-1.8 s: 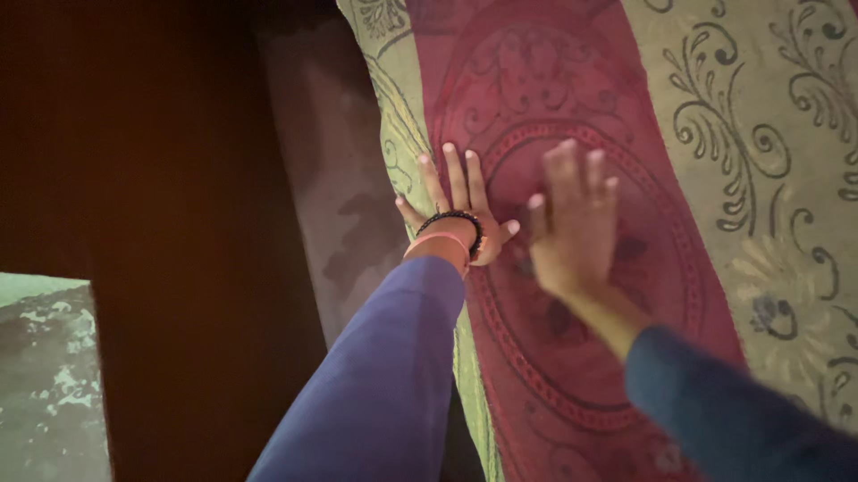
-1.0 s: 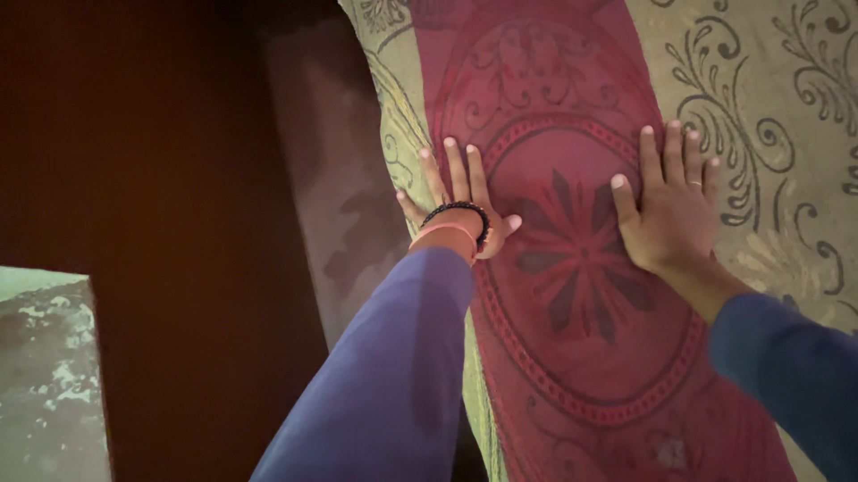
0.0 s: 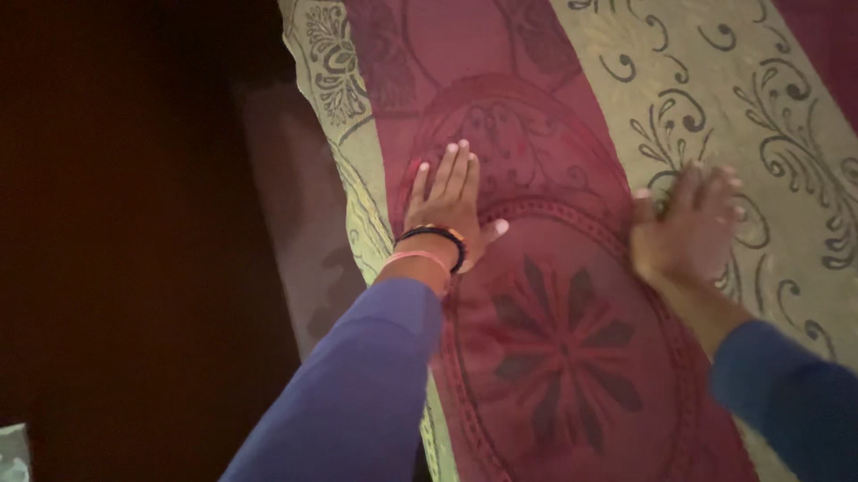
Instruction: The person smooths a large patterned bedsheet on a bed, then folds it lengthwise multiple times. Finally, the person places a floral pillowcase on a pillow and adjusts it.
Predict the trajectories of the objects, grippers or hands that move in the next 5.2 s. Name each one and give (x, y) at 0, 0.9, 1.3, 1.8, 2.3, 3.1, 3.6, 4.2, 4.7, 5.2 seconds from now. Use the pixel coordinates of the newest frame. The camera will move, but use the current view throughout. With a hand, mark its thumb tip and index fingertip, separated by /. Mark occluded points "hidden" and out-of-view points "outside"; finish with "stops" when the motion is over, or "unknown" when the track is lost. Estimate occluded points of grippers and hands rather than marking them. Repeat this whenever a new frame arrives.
maroon and olive patterned bedsheet: (603, 234) (603, 234) (603, 234) (603, 234) (603, 234) (603, 234) (603, 234) (603, 234) (589, 179) (599, 160)
left hand: (503, 223)/(469, 151) (620, 165)/(597, 102) (634, 139)/(617, 79) (641, 135)/(623, 77) (640, 136)/(625, 75) (625, 149)/(612, 85) (628, 172)/(606, 93) (638, 148)/(614, 91) (681, 132)/(707, 109) (691, 114)/(689, 111)
right hand: (639, 190)/(704, 152) (773, 143)/(812, 113) (769, 154)/(810, 125) (770, 152)/(813, 122) (768, 151)/(810, 123) (562, 260)/(571, 200) (719, 168)/(762, 125) (707, 165)/(734, 135) (783, 158)/(840, 139) (798, 153)/(819, 161)

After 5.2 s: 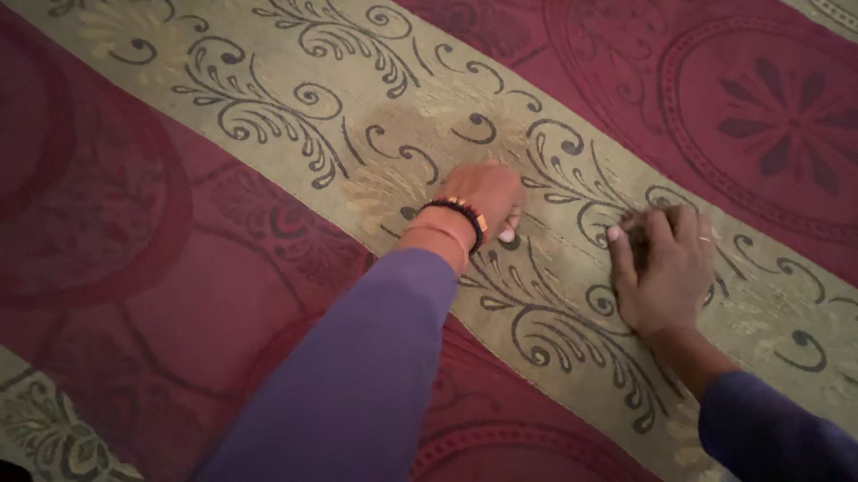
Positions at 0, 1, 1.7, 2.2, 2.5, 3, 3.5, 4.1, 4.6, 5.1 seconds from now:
maroon and olive patterned bedsheet: (449, 241) (552, 260) (677, 328) (720, 343) (719, 346) (685, 344) (706, 349) (768, 410) (802, 453) outside
left hand: (499, 225)/(496, 226) (656, 258)/(649, 213) (847, 327)/(846, 255) (840, 325)/outside (853, 327)/outside (855, 326)/outside (851, 326)/outside outside outside outside
right hand: (612, 231)/(633, 227) (738, 236)/(765, 198) outside outside outside outside outside outside outside outside

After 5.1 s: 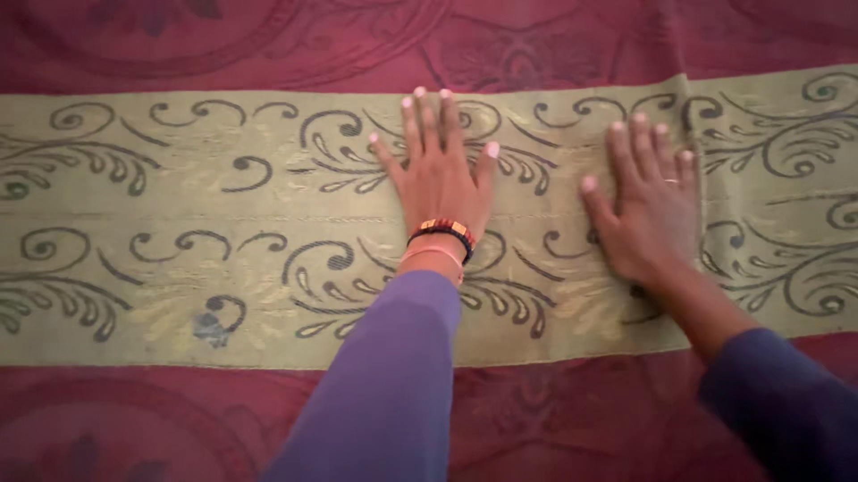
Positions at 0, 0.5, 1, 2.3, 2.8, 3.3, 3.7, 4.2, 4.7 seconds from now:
maroon and olive patterned bedsheet: (429, 241) (494, 199) (512, 186) (579, 193) (642, 195) (661, 208) (654, 216) (671, 205) (683, 208)
left hand: (491, 145)/(443, 93) (586, 167)/(556, 99) (588, 166)/(560, 97) (591, 157)/(563, 98) (760, 171)/(733, 95) (768, 170)/(747, 91) (770, 168)/(748, 91) (729, 154)/(746, 86) (769, 171)/(746, 93)
right hand: (587, 176)/(623, 113) (666, 169)/(719, 105) (671, 164)/(689, 102) (815, 189)/(844, 129) (814, 186)/outside (822, 188)/(837, 187) outside (767, 196)/(803, 129) outside

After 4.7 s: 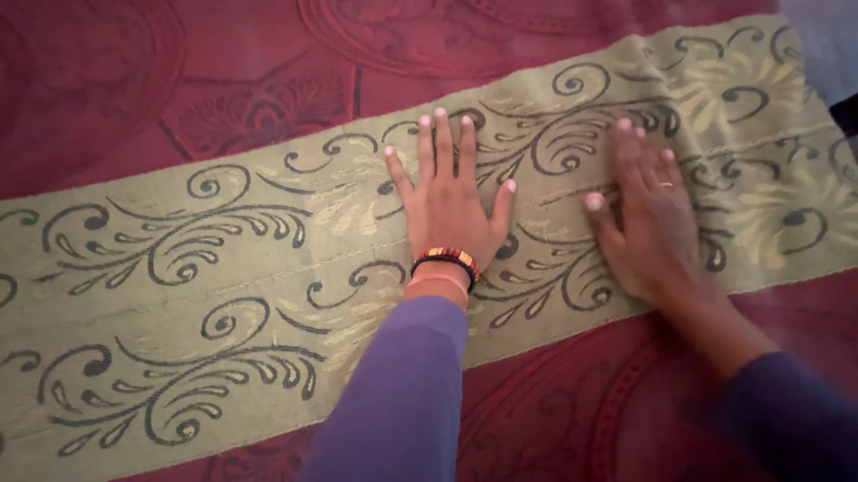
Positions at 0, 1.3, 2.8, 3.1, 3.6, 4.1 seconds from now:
right hand: (585, 191)/(616, 118) (589, 195)/(610, 138) stops

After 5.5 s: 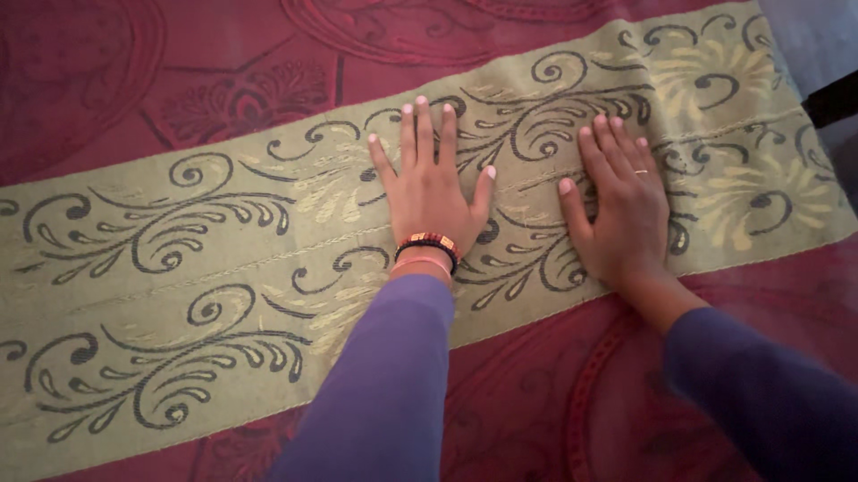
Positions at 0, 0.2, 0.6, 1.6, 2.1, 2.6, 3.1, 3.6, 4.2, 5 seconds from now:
maroon and olive patterned bedsheet: (413, 238) (413, 238) (413, 238) (428, 179) (435, 158) (437, 148) (440, 147) (426, 150) (467, 133) (523, 133)
left hand: (487, 173)/(444, 104) (487, 172)/(445, 102) (471, 188)/(448, 103) (545, 121)/(517, 51) (555, 117)/(527, 43) (553, 114)/(526, 45) (555, 115)/(528, 46) (556, 119)/(518, 59) (756, 110)/(710, 33) (799, 90)/(752, 11)
right hand: (566, 183)/(584, 129) (564, 183)/(583, 125) (465, 223)/(466, 155) (567, 114)/(581, 46) (620, 100)/(638, 35) (678, 77)/(753, 35) (674, 78)/(752, 36) (681, 81)/(761, 37) (722, 81)/(734, 87) (751, 69)/(708, 95)

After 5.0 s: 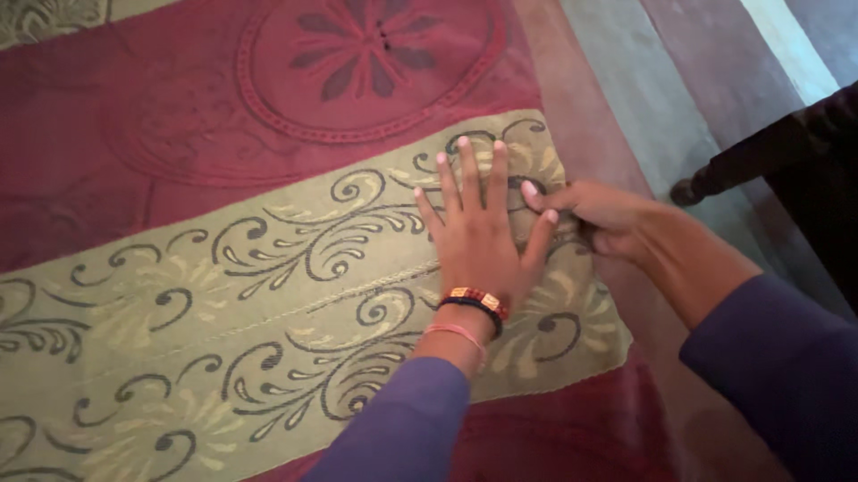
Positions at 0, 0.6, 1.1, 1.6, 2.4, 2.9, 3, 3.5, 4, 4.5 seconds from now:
maroon and olive patterned bedsheet: (308, 254) (290, 274) (278, 284) (286, 306) (297, 319) (299, 384) (299, 398) (302, 399) (311, 384) (328, 387)
left hand: (550, 221)/(495, 148) (541, 287)/(491, 173) (520, 350)/(499, 229) (529, 384)/(490, 232) (530, 389)/(490, 239) (543, 429)/(499, 357) (544, 437)/(501, 369) (543, 438)/(503, 371) (560, 451)/(523, 380) outside
right hand: (520, 193)/(508, 207) (542, 232)/(567, 237) (518, 276)/(602, 274) (549, 266)/(578, 300) (608, 318)/(603, 324) (627, 428)/(656, 445) (621, 433)/(654, 456) (634, 417)/(601, 435) (649, 438)/(652, 480) outside

